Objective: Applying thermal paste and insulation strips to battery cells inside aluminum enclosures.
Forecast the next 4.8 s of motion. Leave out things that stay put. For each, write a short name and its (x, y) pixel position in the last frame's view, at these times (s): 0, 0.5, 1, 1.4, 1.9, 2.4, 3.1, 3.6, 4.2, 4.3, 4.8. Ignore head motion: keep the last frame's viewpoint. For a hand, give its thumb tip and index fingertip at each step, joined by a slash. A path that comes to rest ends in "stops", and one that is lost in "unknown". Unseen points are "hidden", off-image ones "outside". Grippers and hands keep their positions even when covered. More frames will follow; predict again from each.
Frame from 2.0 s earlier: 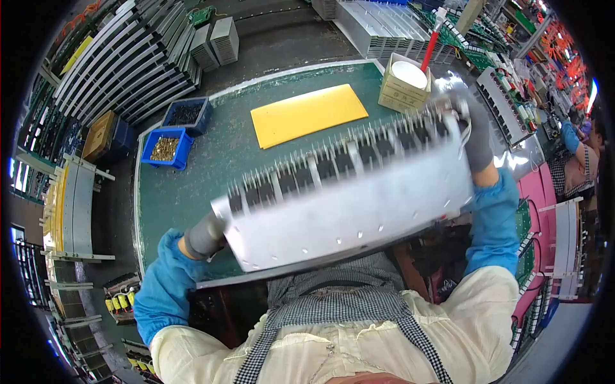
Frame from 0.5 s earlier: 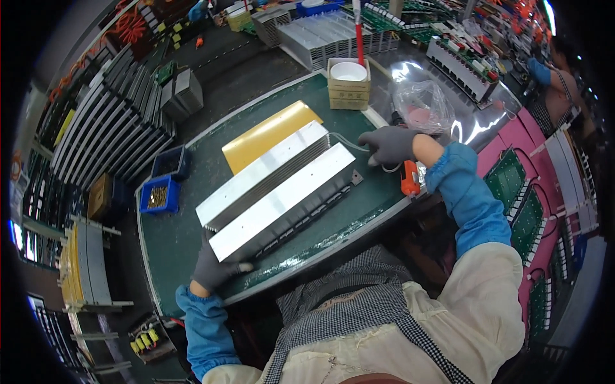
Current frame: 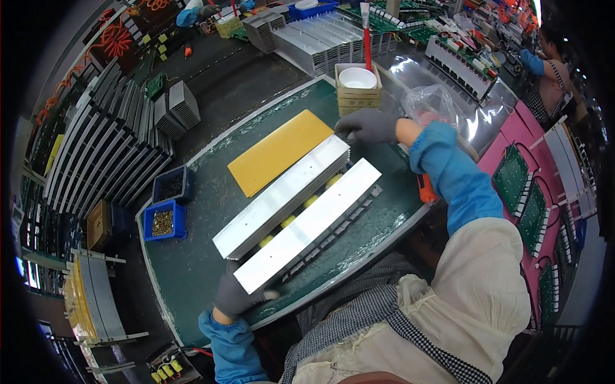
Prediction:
aluminum heatsink and circuit board assembly: (298, 213) (292, 204) (266, 192) (266, 184) (272, 183) (270, 185) (265, 186) (266, 177) (259, 187) (258, 187) (263, 181)
red-handled brush: (367, 42) (371, 38) (363, 35) (409, 42) (413, 57) (381, 73) (387, 100) (280, 101) (184, 155) (184, 153) (224, 130)
left hand: (278, 296)/(248, 245) (266, 284)/(247, 245) (200, 252)/(220, 242) (200, 244)/(218, 233) (206, 241)/(220, 235) (207, 247)/(218, 237) (206, 244)/(220, 237) (216, 229)/(234, 224) (223, 228)/(238, 222) stops
right hand: (351, 136)/(339, 130) (374, 63)/(370, 49) (358, 63)/(351, 45) (406, 28)/(398, 8) (374, 66)/(371, 62) (356, 80)/(355, 76) (364, 95)/(360, 79) (233, 135)/(224, 113) (181, 222)/(187, 198) (183, 222)/(189, 197) (206, 192)/(212, 176)

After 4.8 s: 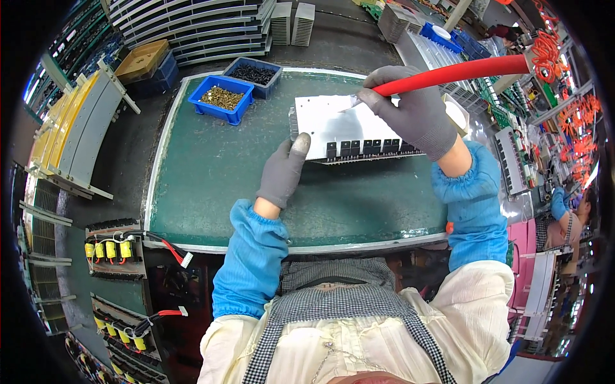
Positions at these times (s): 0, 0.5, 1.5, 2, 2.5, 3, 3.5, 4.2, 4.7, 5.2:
red-handled brush: (437, 76) (456, 84) (449, 83) (473, 96) (459, 95) (480, 112) (465, 110) (479, 111) (474, 112) (489, 115)
left hand: (303, 138)/(299, 147) (301, 137)/(297, 146) (296, 138)/(296, 149) (289, 134)/(297, 152) (292, 137)/(296, 150) (288, 137)/(296, 154) (291, 137)/(295, 149) (285, 136)/(294, 154) stops
right hand: (362, 95)/(371, 89) (383, 89)/(389, 86) (386, 96)/(393, 92) (423, 98)/(428, 95) (409, 98)/(414, 97) (426, 96)/(429, 93) (408, 103)/(408, 100) (438, 105)/(440, 103) (426, 108)/(429, 107) (447, 109)/(448, 106)

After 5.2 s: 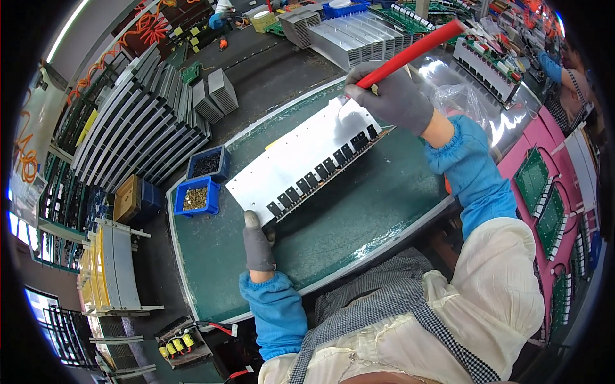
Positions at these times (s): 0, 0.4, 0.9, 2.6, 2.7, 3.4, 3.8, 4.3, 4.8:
red-handled brush: (400, 60) (392, 61) (398, 60) (414, 82) (414, 81) (428, 72) (417, 77) (418, 70) (415, 70)
right hand: (352, 92)/(353, 87) (347, 92)/(352, 90) (353, 89)/(357, 86) (351, 103)/(355, 98) (350, 103)/(353, 98) (370, 83)/(372, 79) (362, 94)/(365, 92) (375, 81)/(375, 78) (365, 87)/(364, 81)

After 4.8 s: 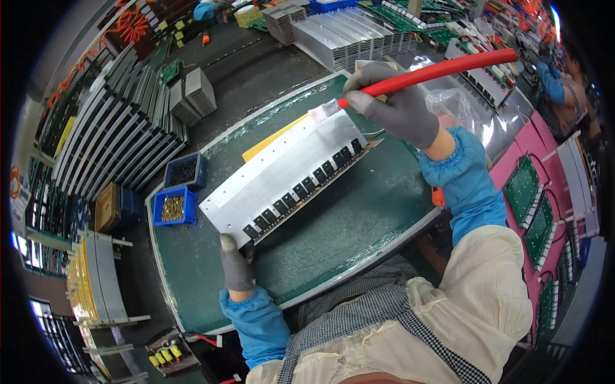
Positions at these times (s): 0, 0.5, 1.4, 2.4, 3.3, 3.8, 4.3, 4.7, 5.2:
aluminum heatsink and circuit board assembly: (282, 176) (292, 179) (314, 205) stops
red-handled brush: (413, 77) (478, 81) (410, 39) (400, 45) stops
left hand: (220, 234)/(240, 224) (232, 239)/(245, 226) (276, 289)/(252, 232) (275, 284)/(246, 231) (274, 282)/(247, 234) (276, 285)/(245, 235) (267, 300)/(224, 261) (255, 295)/(220, 268) (250, 292)/(219, 268)
right hand: (356, 97)/(355, 89) (437, 62)/(429, 42) (419, 54)/(411, 46) (450, 118)/(447, 115) (460, 113)/(458, 112) (463, 116)/(461, 115) (447, 118)/(445, 115) (454, 116)/(453, 115) (454, 119)/(450, 114)

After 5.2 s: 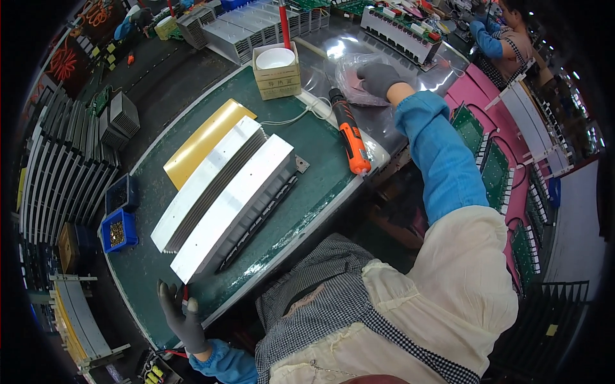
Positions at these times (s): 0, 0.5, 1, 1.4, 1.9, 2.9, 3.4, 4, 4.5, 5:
pink insulation strip: hidden hidden hidden (368, 73) (378, 59) (226, 232) (249, 237) (257, 250) (296, 247) (336, 262)
left hand: (192, 299)/(163, 283) (184, 295)/(163, 284) (179, 295)/(162, 285) (176, 297)/(160, 286) (156, 306)/(149, 294) (252, 258)/(260, 240) (239, 279)/(249, 271) (220, 297)/(222, 292) (247, 293)/(247, 288) (334, 304)/(329, 234)
right hand: (365, 81)/(362, 78) (360, 86)/(363, 83) (369, 80)/(366, 77) (370, 71)/(367, 67) (378, 60)/(376, 57) (276, 275)/(223, 244) (271, 175)/(259, 172) (301, 197)/(298, 190) (355, 183)/(341, 181) (345, 283)/(348, 269)

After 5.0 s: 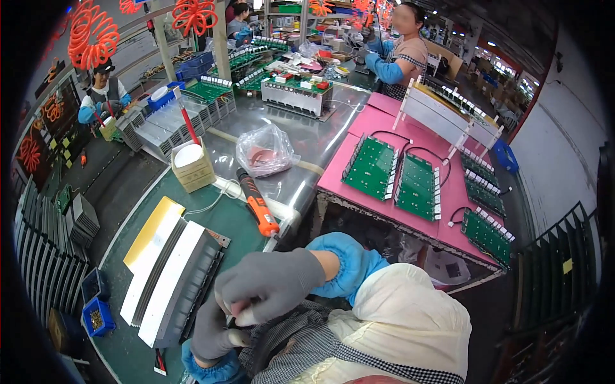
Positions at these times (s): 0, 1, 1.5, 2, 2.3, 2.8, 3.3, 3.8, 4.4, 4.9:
pink insulation strip: (238, 307) (231, 283) (236, 285) (231, 285) (220, 285) (224, 275) (224, 280) (215, 283) (200, 305) (189, 301)
left hand: (246, 340)/(238, 290) (223, 338)/(231, 335) (225, 340)/(231, 336) (220, 337)/(229, 332) (213, 339)/(223, 332) (211, 333)/(219, 330) (212, 339)/(221, 335) (200, 336)/(215, 332) (190, 352)/(192, 348) (178, 348)/(175, 354)
right hand: (245, 321)/(246, 310) (245, 247)/(244, 245) (250, 249)/(247, 248) (255, 239)/(250, 237) (240, 240)/(239, 242) (241, 236)/(240, 239) (239, 240)/(235, 242) (236, 232)/(229, 232) (220, 254)/(221, 249) (208, 256)/(212, 248)

